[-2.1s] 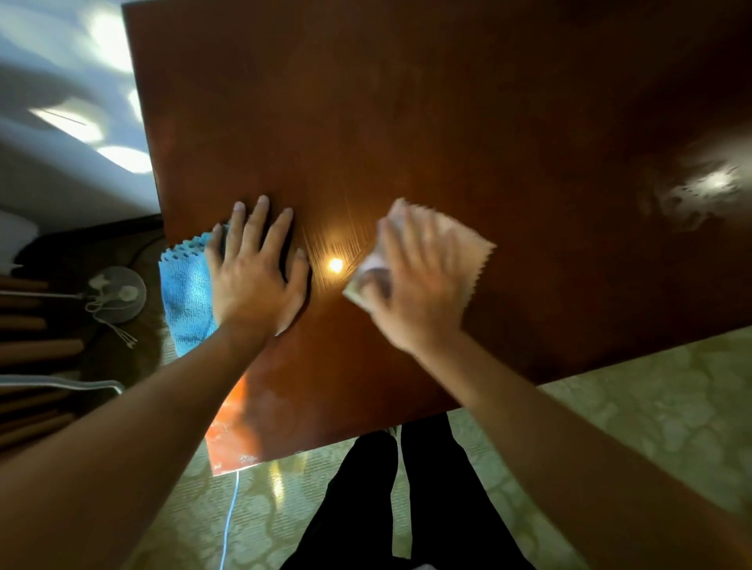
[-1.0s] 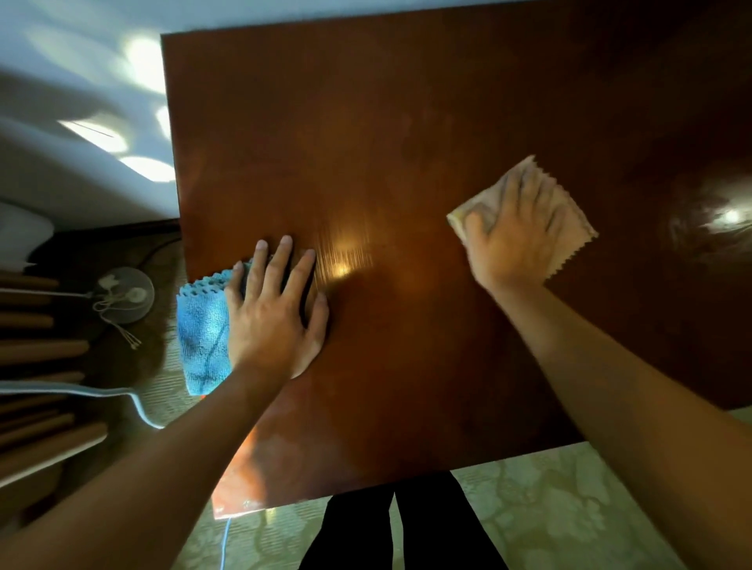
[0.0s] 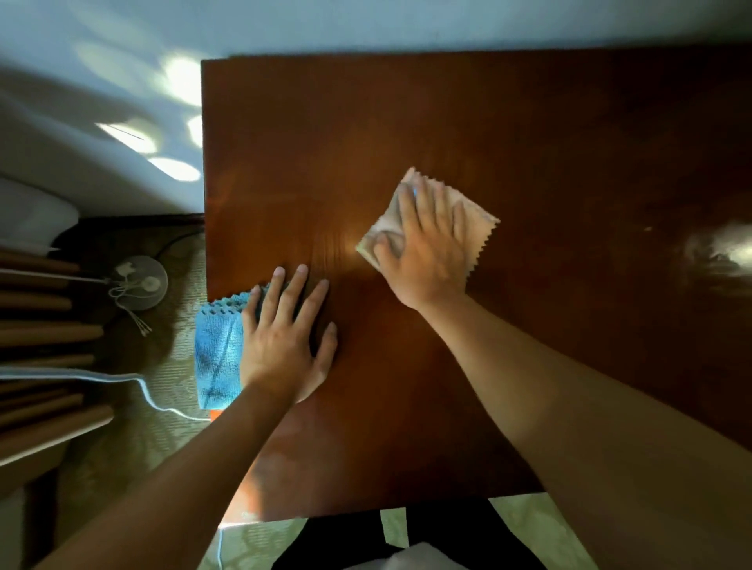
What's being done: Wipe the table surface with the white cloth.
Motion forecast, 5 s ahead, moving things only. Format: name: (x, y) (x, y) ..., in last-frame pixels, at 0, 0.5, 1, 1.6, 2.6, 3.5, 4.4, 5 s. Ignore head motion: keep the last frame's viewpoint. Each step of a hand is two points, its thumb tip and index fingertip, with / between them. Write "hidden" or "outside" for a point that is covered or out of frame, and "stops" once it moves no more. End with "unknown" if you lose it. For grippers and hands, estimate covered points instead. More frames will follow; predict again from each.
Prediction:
white cloth with zigzag edges: (428, 230) (416, 206) (471, 157) (450, 104) (460, 141) (567, 167) (500, 281) (471, 329)
left hand: (330, 322)/(317, 279) (357, 244)/(336, 210) (375, 213)/(346, 184) (376, 213)/(347, 186) (375, 214)/(346, 187) (428, 234)/(409, 201) (430, 235)/(414, 200) (436, 243)/(422, 207)
right hand: (381, 231)/(410, 193) (368, 215)/(383, 171) (423, 156)/(445, 116) (404, 106)/(431, 63) (422, 150)/(428, 109) (525, 167)/(543, 132) (450, 284)/(470, 247) (425, 327)/(447, 290)

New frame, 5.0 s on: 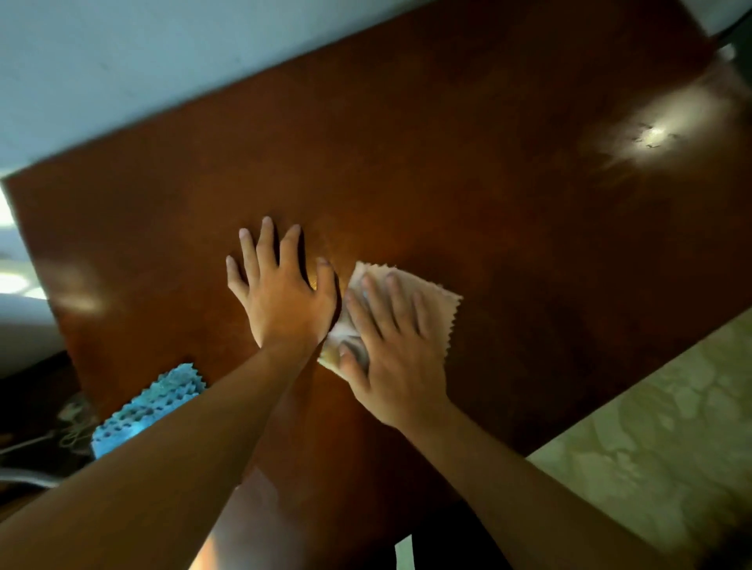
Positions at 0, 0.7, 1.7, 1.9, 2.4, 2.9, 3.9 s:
white cloth with zigzag edges: (391, 326) (450, 364) (511, 373) (530, 352) (471, 324) (483, 280) (469, 186)
left hand: (318, 258)/(292, 228) (380, 292)/(371, 256) (407, 271)/(397, 235) (407, 271)/(395, 237) stops
right hand: (343, 345)/(353, 298) (406, 377)/(416, 325) (461, 372)/(478, 324) (481, 354)/(503, 304) (423, 340)/(437, 287) (434, 285)/(449, 243) (422, 190)/(436, 152)

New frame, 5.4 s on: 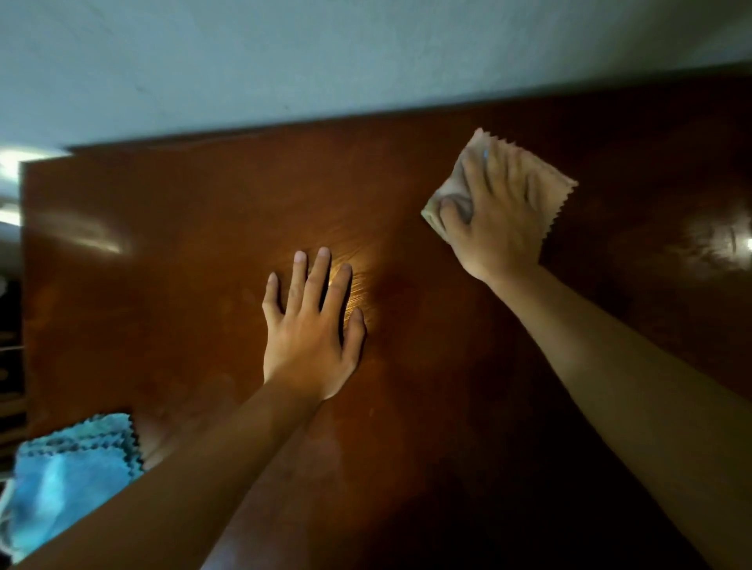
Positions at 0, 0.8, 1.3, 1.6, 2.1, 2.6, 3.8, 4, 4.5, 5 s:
white cloth with zigzag edges: (499, 197) (360, 195) (523, 175) (489, 206) (513, 231) (526, 260) (523, 367) (575, 361) (519, 414) (512, 453)
left hand: (355, 308)/(340, 267) (355, 310)/(338, 268) (356, 310)/(339, 268) (389, 308)/(375, 269) (438, 324)/(419, 281) (438, 323)/(420, 279) (440, 326)/(421, 280) (440, 326)/(421, 279) (443, 326)/(424, 282) (443, 329)/(427, 284)
right hand: (447, 195)/(476, 152) (312, 210)/(318, 164) (471, 164)/(496, 130) (446, 214)/(455, 172) (462, 246)/(474, 198) (476, 267)/(488, 222) (475, 370)/(486, 323) (529, 354)/(544, 309) (472, 413)/(490, 363) (458, 457)/(478, 407)

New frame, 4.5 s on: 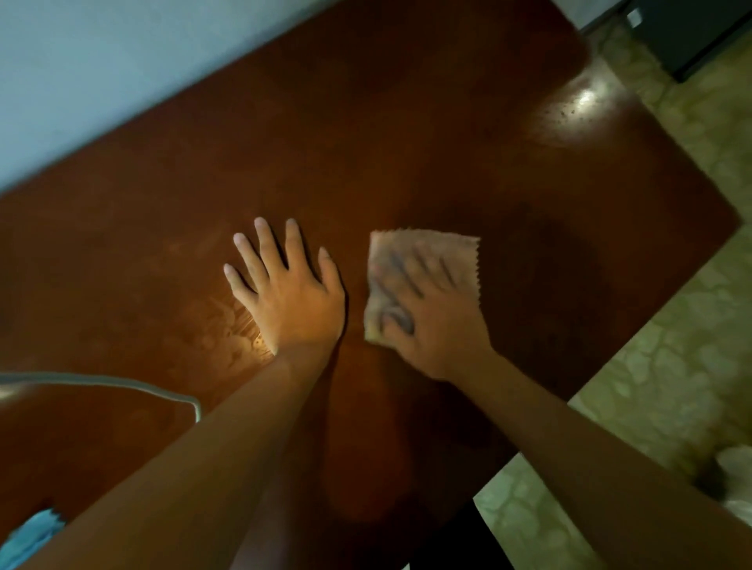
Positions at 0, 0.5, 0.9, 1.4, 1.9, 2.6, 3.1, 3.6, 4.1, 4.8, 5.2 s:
white cloth with zigzag edges: (423, 289) (435, 324) (498, 327) (569, 317) (613, 270) (613, 291) (697, 210) (664, 188) (610, 221) (602, 217) (620, 198)
left hand: (319, 252)/(284, 225) (320, 254)/(287, 225) (417, 295)/(414, 255) (451, 317)/(448, 277) (452, 315)/(446, 274) (555, 284)/(545, 246) (556, 279)/(543, 244) (559, 279)/(543, 244) (535, 264)/(519, 231) (471, 240)/(457, 203) (492, 246)/(485, 211)
right hand: (384, 311)/(381, 263) (395, 354)/(390, 304) (457, 341)/(464, 290) (517, 324)/(531, 278) (564, 277)/(586, 232) (568, 304)/(575, 260) (656, 211)/(663, 184) (622, 197)/(624, 161) (569, 237)/(570, 195) (562, 226)/(565, 191) (576, 211)/(576, 178)

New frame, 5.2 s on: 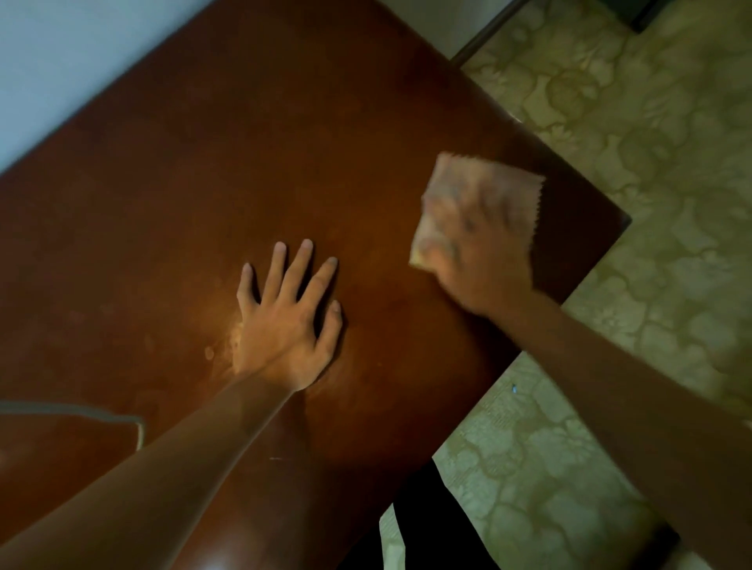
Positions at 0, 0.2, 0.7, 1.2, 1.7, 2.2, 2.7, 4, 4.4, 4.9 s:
white cloth with zigzag edges: (477, 219) (469, 225) (411, 287) (403, 232) (407, 202) (335, 281) (370, 240) (354, 219) (327, 177) (335, 152)
left hand: (332, 298)/(327, 256) (334, 298)/(327, 256) (336, 301)/(327, 257) (254, 271)/(243, 227) (252, 274)/(241, 232) (252, 274)/(240, 234) (300, 253)/(294, 216) (299, 253)/(294, 223) (185, 245)/(168, 209) (187, 246)/(170, 214)
right hand: (428, 240)/(435, 200) (425, 249)/(427, 206) (363, 311)/(363, 265) (348, 257)/(361, 210) (359, 219)/(377, 171) (287, 308)/(293, 260) (322, 270)/(325, 227) (314, 258)/(308, 213) (276, 209)/(285, 162) (288, 178)/(300, 135)

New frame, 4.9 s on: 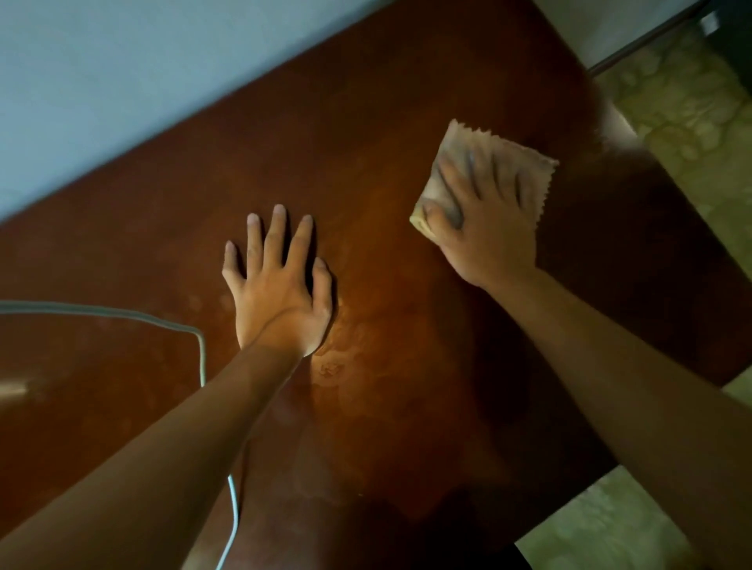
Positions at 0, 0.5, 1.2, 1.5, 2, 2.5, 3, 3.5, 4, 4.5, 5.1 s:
white cloth with zigzag edges: (484, 189) (567, 178) (559, 155) (456, 228) (374, 237) (298, 143) (298, 186) (286, 191) (426, 151) (518, 135) (411, 160)
left hand: (317, 254)/(302, 216) (398, 263)/(395, 222) (402, 264)/(397, 224) (392, 260)/(387, 224) (234, 255)/(217, 216) (238, 256)/(223, 220) (239, 258)/(222, 220) (237, 260)/(222, 222) (237, 256)/(221, 218) (328, 214)/(311, 176) (330, 220)/(310, 185)
right hand: (430, 205)/(447, 162) (511, 185)/(533, 147) (507, 155)/(530, 119) (401, 248)/(414, 204) (324, 266)/(325, 219) (257, 175)/(254, 131) (248, 201)/(244, 157) (238, 215)/(234, 168) (383, 141)/(395, 100) (472, 138)/(474, 106) (368, 175)/(365, 130)

